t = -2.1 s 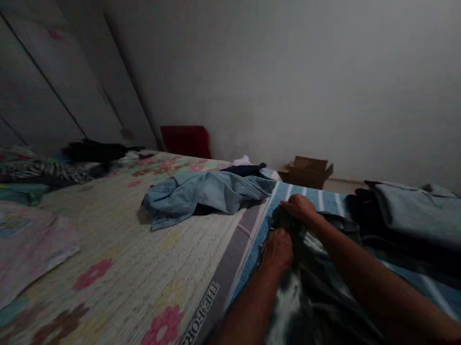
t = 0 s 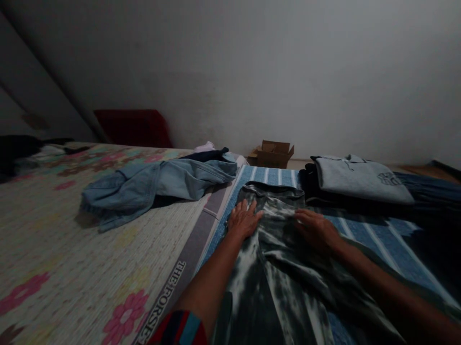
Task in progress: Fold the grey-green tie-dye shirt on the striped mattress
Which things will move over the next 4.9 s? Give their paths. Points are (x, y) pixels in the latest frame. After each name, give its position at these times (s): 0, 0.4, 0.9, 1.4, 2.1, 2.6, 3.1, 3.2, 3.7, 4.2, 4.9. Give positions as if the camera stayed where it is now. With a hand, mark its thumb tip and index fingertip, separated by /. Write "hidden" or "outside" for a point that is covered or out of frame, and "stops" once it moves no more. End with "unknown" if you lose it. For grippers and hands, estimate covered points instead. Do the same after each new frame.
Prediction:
grey-green tie-dye shirt: (281, 261) (279, 268) (279, 264) (275, 260) (283, 281) (273, 306) (283, 322) (284, 321) (279, 312) (276, 316) (267, 301)
right hand: (296, 223)/(290, 220) (274, 245)/(273, 226) (271, 236)/(269, 223) (253, 212)/(250, 208) (256, 216)/(255, 214) (271, 305)/(256, 288) (255, 320)/(247, 310) (258, 314)/(248, 304) (252, 297)/(240, 285) (245, 288)/(251, 252) (242, 287)/(248, 253)

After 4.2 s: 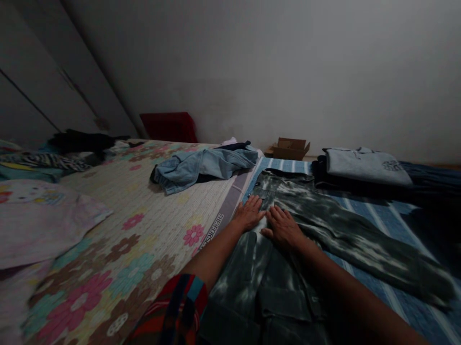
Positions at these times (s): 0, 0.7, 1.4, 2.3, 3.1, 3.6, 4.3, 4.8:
grey-green tie-dye shirt: (282, 251) (277, 241) (291, 223) (292, 230) (285, 231) stops
left hand: (264, 211)/(263, 200) (259, 228)/(259, 215) (267, 200)/(266, 192) (278, 202)/(277, 196) (273, 211)/(279, 198) (273, 220)/(282, 200) stops
right hand: (262, 230)/(266, 212) (259, 229)/(264, 212) (260, 225)/(263, 207) (314, 230)/(310, 232) (288, 216)/(285, 217) (287, 213)/(285, 216) (281, 216)/(282, 221) (280, 218)/(280, 222)

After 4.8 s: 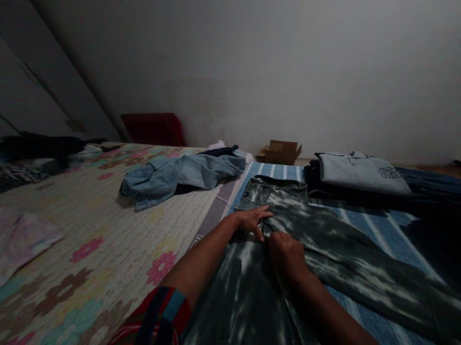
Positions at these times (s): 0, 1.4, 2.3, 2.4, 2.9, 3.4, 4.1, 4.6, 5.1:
grey-green tie-dye shirt: (277, 259) (290, 259) (284, 247) stops
left hand: (264, 245)/(275, 217) (273, 238)/(273, 212) (271, 243)/(272, 214) (271, 243)/(273, 214) (273, 243)/(273, 213) (271, 243)/(272, 213) (272, 240)/(272, 211) stops
right hand: (272, 240)/(272, 245) (350, 283)/(337, 284) (291, 197)/(296, 199) (291, 197)/(295, 200) (292, 198)/(295, 202) (281, 220)/(274, 219) (273, 230)/(272, 213) (270, 220)/(274, 205) (269, 213)/(277, 200)

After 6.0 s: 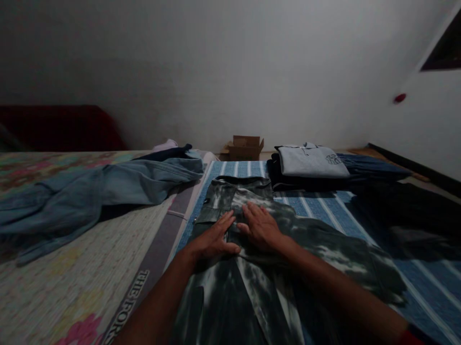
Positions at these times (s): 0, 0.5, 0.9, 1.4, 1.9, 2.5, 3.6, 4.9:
grey-green tie-dye shirt: (256, 263) (254, 260) (254, 258) (254, 261) (253, 259) (253, 259) (251, 256) (259, 250)
left hand: (238, 252)/(236, 218) (238, 252)/(235, 218) (238, 252)/(235, 217) (237, 252)/(235, 216) (236, 251)/(234, 211) (237, 251)/(235, 215) (237, 249)/(234, 215) (265, 212)/(264, 205)
right hand: (239, 224)/(244, 206) (238, 228)/(251, 206) (235, 225)/(244, 204) (232, 222)/(242, 204) (229, 229)/(235, 209) (235, 215)/(246, 201) (242, 220)/(253, 203) (269, 212)/(267, 210)

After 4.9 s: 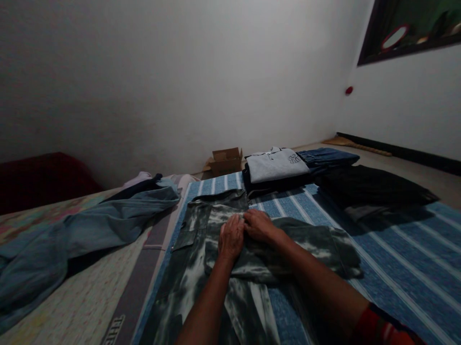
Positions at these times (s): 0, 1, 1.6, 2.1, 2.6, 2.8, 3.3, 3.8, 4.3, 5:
grey-green tie-dye shirt: (241, 264) (247, 263) (247, 262) (246, 265) (246, 268) (248, 268) (245, 272) (246, 271) (247, 271) (247, 276)
left hand: (242, 224)/(242, 217) (252, 224)/(244, 215) stops
right hand: (244, 224)/(245, 221) (342, 242)/(345, 241) (356, 260)/(356, 254) (356, 256)/(360, 255) (256, 254)/(256, 237) (255, 262)/(260, 239) (255, 276)/(256, 248) (255, 298)/(252, 266) (268, 286)/(260, 265) (247, 274)/(246, 269)

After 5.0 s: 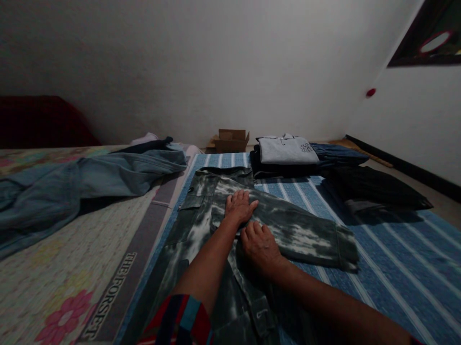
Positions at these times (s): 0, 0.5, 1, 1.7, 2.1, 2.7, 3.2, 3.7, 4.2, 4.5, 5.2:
left hand: (256, 201)/(248, 192) (256, 201)/(247, 192) (257, 202)/(247, 193) (257, 202)/(247, 193) (257, 202)/(247, 193) (258, 203)/(248, 193) (243, 217)/(245, 210) (234, 230)/(237, 230) (234, 222)/(238, 225) (236, 226)/(238, 225) (231, 231)/(235, 231)
right hand: (247, 238)/(245, 235) (241, 231)/(240, 232) (238, 233)/(238, 233) (238, 235)/(237, 236) (238, 238)/(238, 241) (243, 237)/(240, 235) (249, 235)/(243, 229) (258, 230)/(246, 221) (262, 229)/(249, 215) (259, 228)/(252, 226) (271, 193)/(272, 198)

